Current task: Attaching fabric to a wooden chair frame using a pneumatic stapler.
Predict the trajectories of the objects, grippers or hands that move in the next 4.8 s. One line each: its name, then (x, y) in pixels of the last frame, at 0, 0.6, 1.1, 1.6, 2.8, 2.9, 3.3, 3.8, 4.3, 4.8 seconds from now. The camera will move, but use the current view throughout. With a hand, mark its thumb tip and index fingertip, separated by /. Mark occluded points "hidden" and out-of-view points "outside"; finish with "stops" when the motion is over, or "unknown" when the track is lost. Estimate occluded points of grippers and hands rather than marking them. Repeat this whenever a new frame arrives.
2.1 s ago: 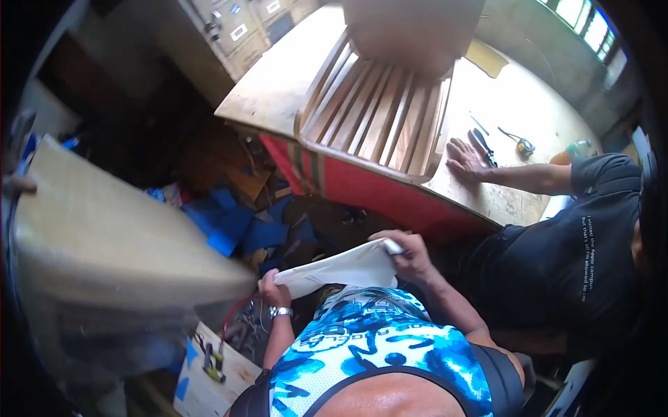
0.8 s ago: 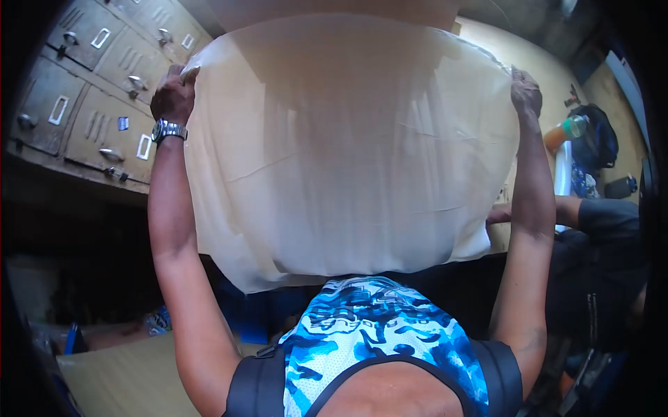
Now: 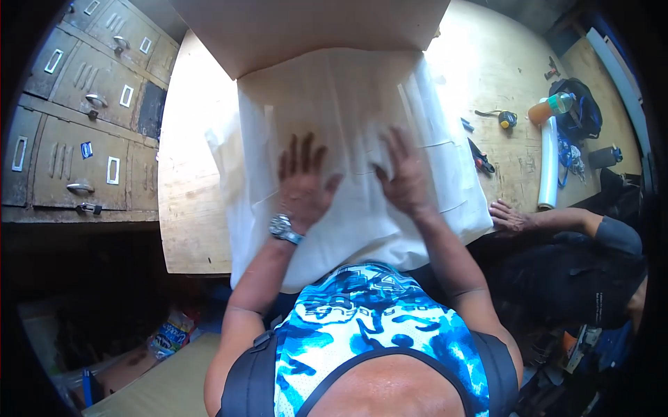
white fabric sheet: (353, 172) (340, 172) (338, 176) (339, 175) (339, 181) (340, 181) (349, 181) stops
left hand: (338, 175)/(321, 146) (309, 127)/(284, 110) (309, 124)/(283, 109) (312, 140)/(285, 125) (261, 119)/(243, 108) (260, 118)/(244, 108) (263, 114)/(249, 108) (266, 112)/(254, 108) stops
right hand: (377, 168)/(384, 135) (372, 133)/(383, 110) (372, 123)/(387, 103) (377, 149)/(388, 130) (382, 168)/(391, 148) stops

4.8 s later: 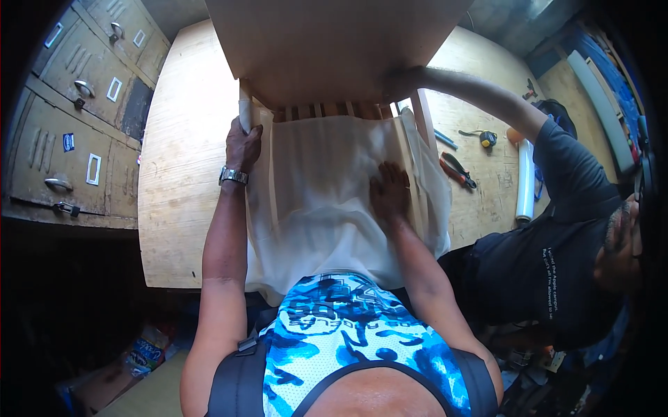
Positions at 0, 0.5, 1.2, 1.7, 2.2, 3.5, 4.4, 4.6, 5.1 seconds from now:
white fabric sheet: (337, 198) (338, 198) (335, 201) (337, 201) (339, 199) (353, 188) (326, 193) (324, 201) (325, 212)
left hand: (259, 125)/(250, 121) (258, 126)/(243, 118) (260, 129)/(245, 119) (261, 128)/(246, 120) (259, 126)/(245, 119) (249, 109)/(249, 124) (202, 167)/(201, 162) (185, 186)/(185, 174) (172, 196)/(171, 178)
right hand: (374, 181)/(382, 166) (347, 148)/(353, 130) (312, 127)/(320, 104) (322, 126)/(332, 103) (358, 170)/(368, 149) (466, 117)/(468, 116) (434, 127)/(432, 123) (455, 156)/(451, 151) (471, 175)/(472, 169)

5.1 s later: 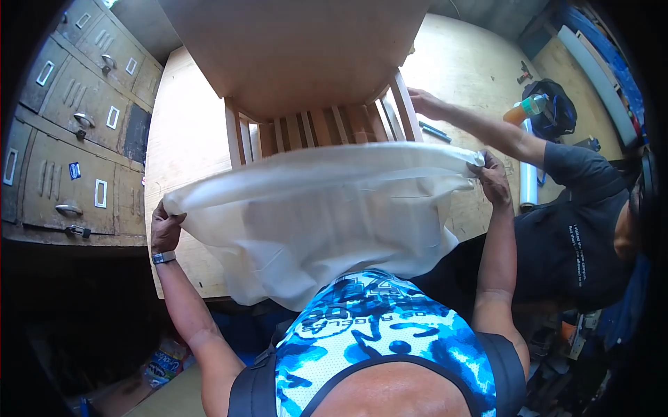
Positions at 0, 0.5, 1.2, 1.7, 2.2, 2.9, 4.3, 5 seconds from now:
white fabric sheet: (329, 214) (327, 205) (324, 175) (310, 179) (318, 175) (325, 166) (343, 193) (335, 205)
left hand: (180, 214)/(177, 196) (168, 180)/(172, 176) (172, 126)/(167, 123) (158, 131)/(156, 121) (163, 132)/(164, 120) (167, 111)/(161, 104) (310, 110)/(306, 106) (293, 131)/(289, 125)
right hand: (469, 162)/(470, 156) (477, 121)/(472, 114) (465, 77)/(466, 71) (471, 83)/(462, 78) (462, 80)/(457, 68) (455, 62)/(454, 50) (411, 98)/(411, 79) (374, 121)/(372, 116)

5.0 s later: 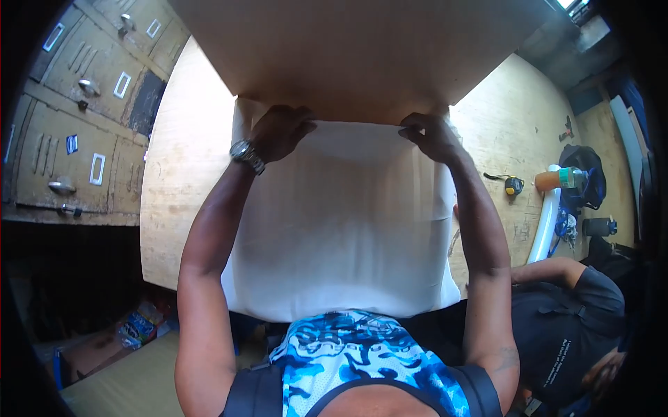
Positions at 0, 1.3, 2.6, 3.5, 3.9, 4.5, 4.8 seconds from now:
white fabric sheet: (344, 214) (343, 228) (320, 237) (315, 169) (324, 167) (268, 92) (268, 92)
yellow-green pneumatic stapler with red hose: hidden hidden hidden outside outside outside (340, 411)
left hand: (314, 126)/(310, 117) (303, 135)/(300, 134) (366, 170)/(364, 143) (348, 131)/(358, 121) (370, 190)/(378, 185) (237, 151)/(239, 149) (201, 127)/(193, 122)
right hand: (403, 131)/(403, 126) (385, 139)/(392, 138) (447, 225)/(447, 218) (360, 355)/(357, 355) (277, 379)/(271, 380) (294, 408)/(295, 412) (284, 352)/(289, 353)

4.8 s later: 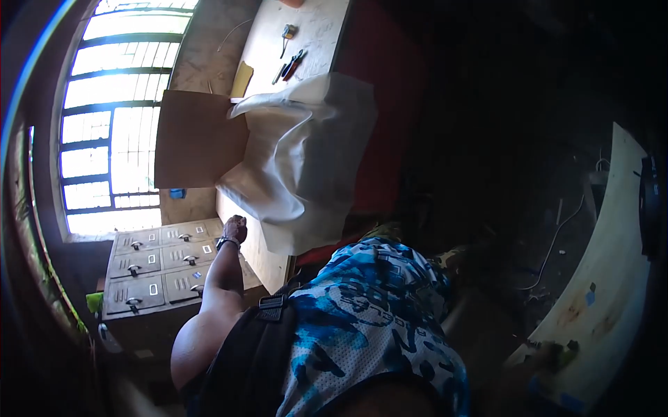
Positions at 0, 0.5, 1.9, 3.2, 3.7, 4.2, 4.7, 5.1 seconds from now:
white fabric sheet: (297, 162) (297, 162) (403, 131) hidden (409, 142) (394, 148) (396, 165) (399, 160)
yellow-green pneumatic stapler with red hose: (555, 357) (554, 341) (192, 120) (229, 111) (229, 107) (204, 114) (208, 123) (198, 137)
left hand: (244, 218)/(242, 220) (220, 195)/(218, 196) (278, 101)/(271, 99) unknown
right hand: (469, 320)/(479, 317) (505, 300)/(514, 300) (227, 98)/(239, 95) (252, 88)/(268, 90) (260, 92)/(281, 92) (245, 84)/(265, 91) (255, 99)/(272, 104) (238, 111)/(257, 116)

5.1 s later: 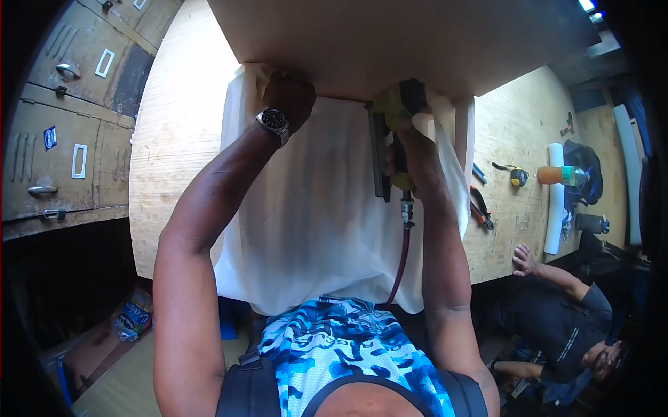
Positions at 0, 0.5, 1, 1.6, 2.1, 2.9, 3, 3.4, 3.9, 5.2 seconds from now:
white fabric sheet: (329, 198) (330, 204) (329, 211) (338, 205) (332, 207) (323, 207) (320, 206) (314, 207) (326, 212) (320, 207)
yellow-green pneumatic stapler with red hose: (395, 130) (363, 125) (356, 121) (417, 190) (416, 216) (335, 127) (332, 124) (323, 122) (322, 114) (326, 125)
left hand: (301, 94)/(296, 95) (304, 98)/(304, 100) (304, 96)/(304, 98) (303, 92)/(301, 91) (286, 132)/(285, 132) (277, 87)/(273, 89) (281, 85)/(280, 89) (289, 84)/(288, 89) (292, 79)/(288, 84) (261, 67)/(244, 58)
right hand: (401, 121)/(387, 138) (365, 112)/(359, 132) (353, 108)/(350, 132) (426, 182)/(410, 198) (428, 220)/(403, 225) (344, 111)/(327, 138) (338, 108)/(321, 134) (326, 107)/(314, 128) (314, 103)/(309, 123) (345, 113)/(320, 124)

